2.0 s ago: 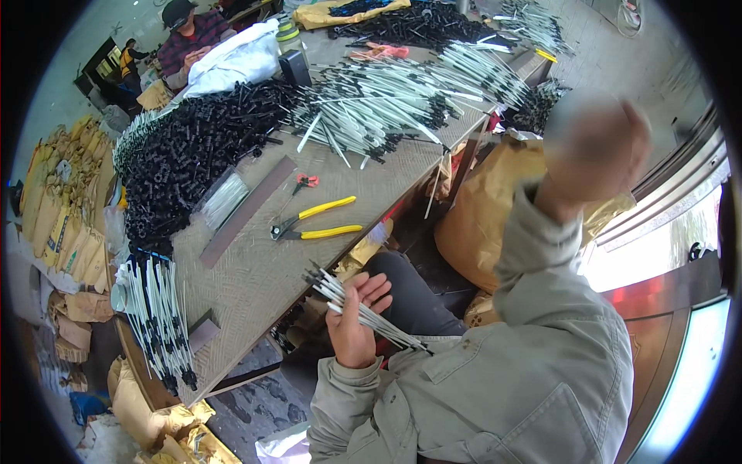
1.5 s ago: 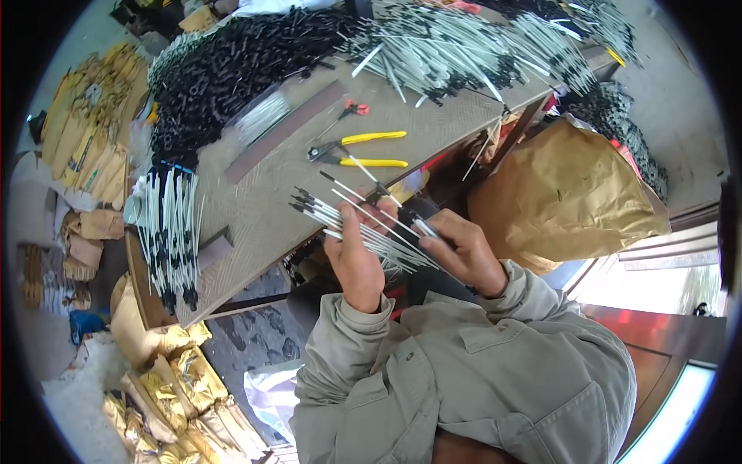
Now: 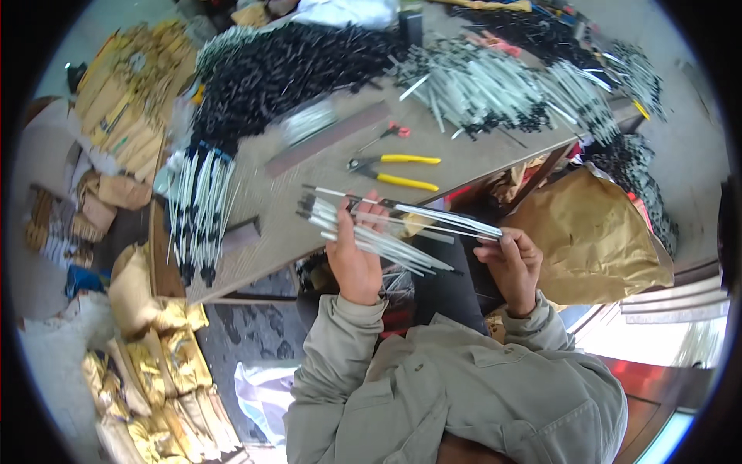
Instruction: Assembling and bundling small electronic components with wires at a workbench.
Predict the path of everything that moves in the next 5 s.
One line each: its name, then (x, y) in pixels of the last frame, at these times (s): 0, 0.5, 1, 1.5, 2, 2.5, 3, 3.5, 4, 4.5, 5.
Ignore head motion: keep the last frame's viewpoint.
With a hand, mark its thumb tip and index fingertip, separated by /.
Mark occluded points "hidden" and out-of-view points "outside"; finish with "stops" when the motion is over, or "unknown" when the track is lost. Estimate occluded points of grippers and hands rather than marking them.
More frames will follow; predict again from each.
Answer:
bundle of white ribs with black tips: (371, 240) (360, 250) (373, 250) (371, 247) (335, 272) (352, 254) (369, 274) (346, 266) (358, 263) (352, 267) (361, 272)
white folding rib with black joints: (417, 213) (360, 224) hidden hidden hidden hidden hidden hidden hidden hidden hidden
white folding rib with black joints: hidden hidden (478, 31) (450, 167) (434, 205) (375, 234) hidden hidden hidden hidden hidden
white folding rib with black joints: hidden hidden hidden (487, 142) (487, 142) (487, 142) (497, 139) (499, 124) (547, 103) hidden hidden
left hand: (338, 213)/(352, 194) (325, 233)/(336, 217) (374, 244)/(382, 231) (364, 227)/(367, 211) (328, 257)/(333, 245) (365, 242)/(356, 230) (348, 259)/(357, 241) (358, 261)/(357, 241) (350, 251)/(349, 229) (349, 258)/(352, 240) (347, 260)/(350, 240)
right hand: (509, 236)/(496, 233) (524, 89)/(525, 89) (492, 51)/(501, 51) (451, 180)/(458, 171) (438, 223)/(446, 211) (401, 268)/(402, 247) (495, 155)/(500, 156) (499, 136)/(510, 134) (543, 143)/(543, 132) (488, 91)/(497, 79) (523, 147)/(540, 137)

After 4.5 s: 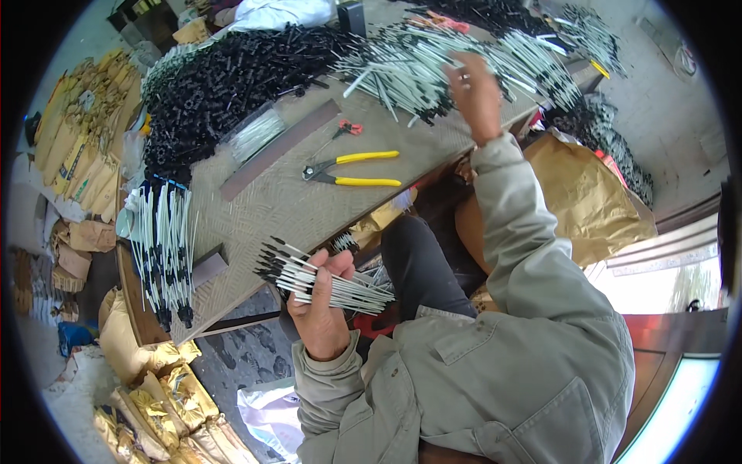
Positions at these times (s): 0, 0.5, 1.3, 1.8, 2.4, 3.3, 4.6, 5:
bundle of white ribs with black tips: (325, 282) (335, 285) (358, 228) (353, 215) hidden hidden (340, 218) (268, 277)
white folding rib with black joints: hidden (448, 277) (448, 277) (448, 277) (448, 277) hidden (585, 156) (390, 38)
left hand: (320, 273)/(320, 253) (318, 277)/(317, 253) (374, 218)/(361, 206) (375, 205)/(372, 193) (360, 194)/(349, 186) (308, 184)/(301, 172) (359, 224)/(361, 206) (300, 277)/(298, 258)
right hand: (443, 71)/(451, 57) (486, 124)/(503, 111) (471, 327)/(468, 332) (471, 325)/(467, 328) (431, 290)/(441, 287) (423, 274)/(429, 270) (615, 216)/(616, 198) (430, 62)/(421, 54)

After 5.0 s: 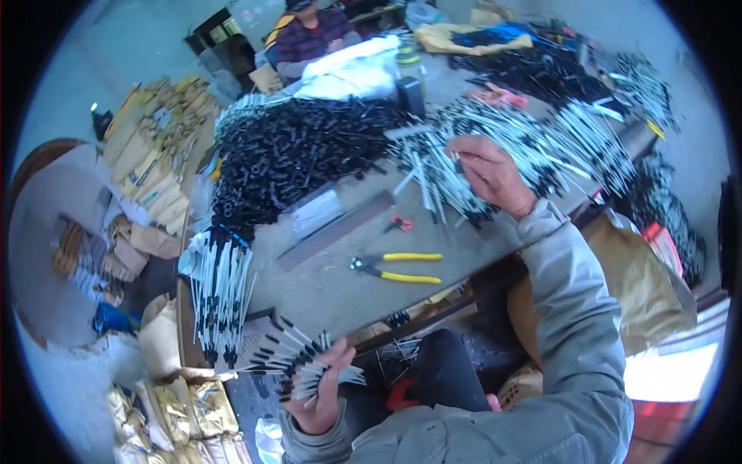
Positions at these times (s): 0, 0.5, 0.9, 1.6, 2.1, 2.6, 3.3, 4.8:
bundle of white ribs with black tips: (301, 362) (326, 383) (342, 447) outside (359, 396) (356, 361) (353, 349) (335, 319)
left hand: (327, 367)/(328, 352) (348, 412)/(356, 394) outside outside (383, 433)/(394, 419) (378, 379)/(379, 362) (376, 371)/(379, 359) (341, 339)/(352, 322)
right hand: (473, 168)/(463, 162) (454, 296)/(423, 263) (377, 437)/(352, 431) (382, 461)/(333, 414) (334, 347)/(322, 329) (348, 336)/(320, 318) (367, 330)/(344, 316) (317, 194)/(322, 194)

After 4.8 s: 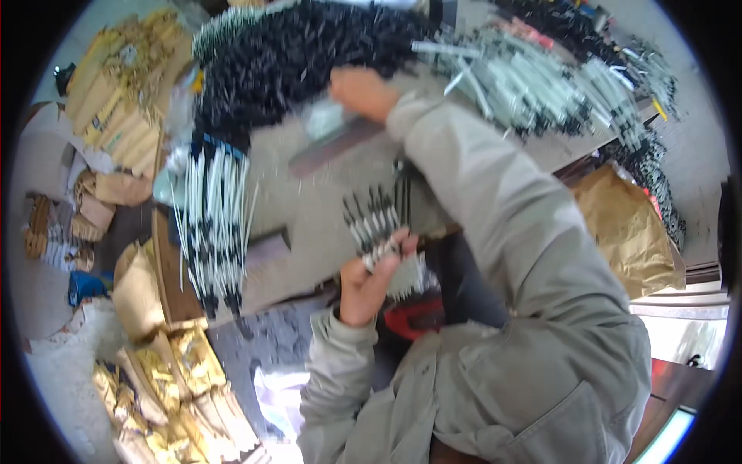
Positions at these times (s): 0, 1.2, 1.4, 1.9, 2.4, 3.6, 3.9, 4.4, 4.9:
bundle of white ribs with black tips: (380, 232) (375, 250) stops
thin metal wire: hidden (396, 245) (402, 243) (396, 244) (401, 246) (404, 250) (402, 248) (395, 254) (392, 260)
left hand: (391, 257)/(399, 236) (389, 264)/(389, 248) (390, 263)/(390, 250) (389, 266)/(384, 256) (384, 268)/(380, 259) (383, 268)/(399, 258) (378, 270)/(397, 263) (380, 272)/(397, 253) (374, 279)/(393, 257)
right hand: (335, 94)/(339, 94) (423, 249)/(405, 235) (429, 251)/(410, 236) (422, 256)/(408, 242) (430, 252)/(414, 242) (420, 252)/(406, 245) (424, 245)/(408, 241) (426, 255)/(405, 247) (408, 258)/(399, 251)

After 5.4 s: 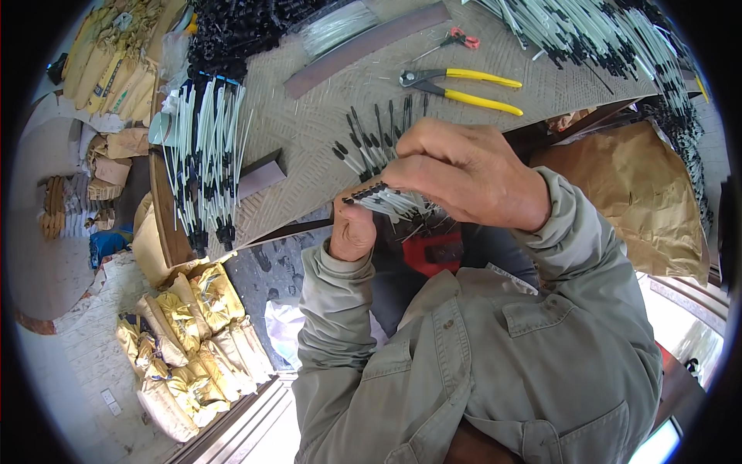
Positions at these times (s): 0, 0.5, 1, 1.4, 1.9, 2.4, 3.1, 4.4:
bundle of white ribs with black tips: (374, 180) (374, 183) (373, 170) (390, 183) (387, 167) (389, 159) (378, 167) (375, 168)
thin metal wire: (388, 183) (385, 189) (377, 213) (383, 198) (395, 183) (399, 171) (361, 178) (358, 175)
thin metal wire: hidden hidden hidden hidden hidden hidden (404, 111) (392, 122)
left hand: (347, 206)/(398, 176) (346, 208)/(403, 180) (365, 208)/(402, 187) (420, 207)/(426, 191) (418, 200)/(425, 178) (416, 187)/(426, 173) (407, 190)/(414, 176) (404, 189)/(412, 178)
right hand: (416, 184)/(400, 175) (415, 187)/(398, 177) (400, 201)/(373, 191) (385, 164)/(349, 157) (339, 29)/(345, 27) (340, 13)/(338, 12) (441, 124)/(411, 112) (405, 133)/(377, 125)

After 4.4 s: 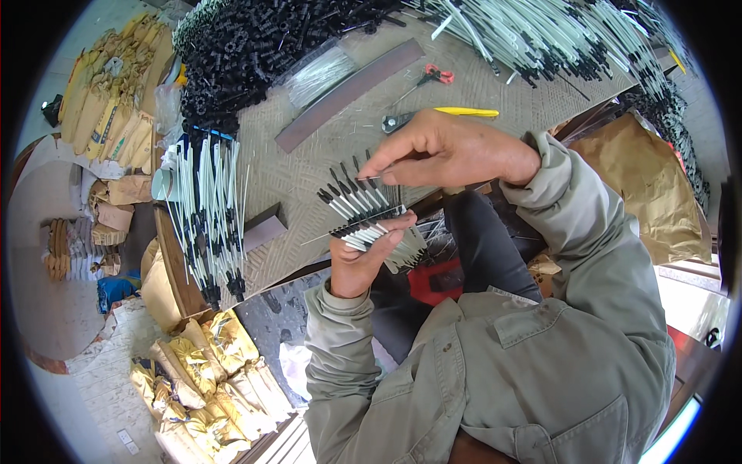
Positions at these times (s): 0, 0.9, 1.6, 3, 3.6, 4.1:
thin metal wire: (354, 224) (359, 228) (357, 231) (362, 238) (355, 245) (351, 241)
thin metal wire: (377, 176) (373, 177) (363, 183) (342, 193) (342, 201) (343, 205)
left hand: (397, 232)/(404, 221) (401, 236)/(408, 223) (401, 239)/(409, 226) (402, 244)/(410, 228) (399, 250)/(407, 231) (396, 245)/(384, 225)
right hand: (390, 185)/(364, 180) (384, 182)/(371, 174) (377, 197)/(359, 192) (356, 199)/(344, 190) (353, 205)/(346, 191) (346, 205)/(331, 200)

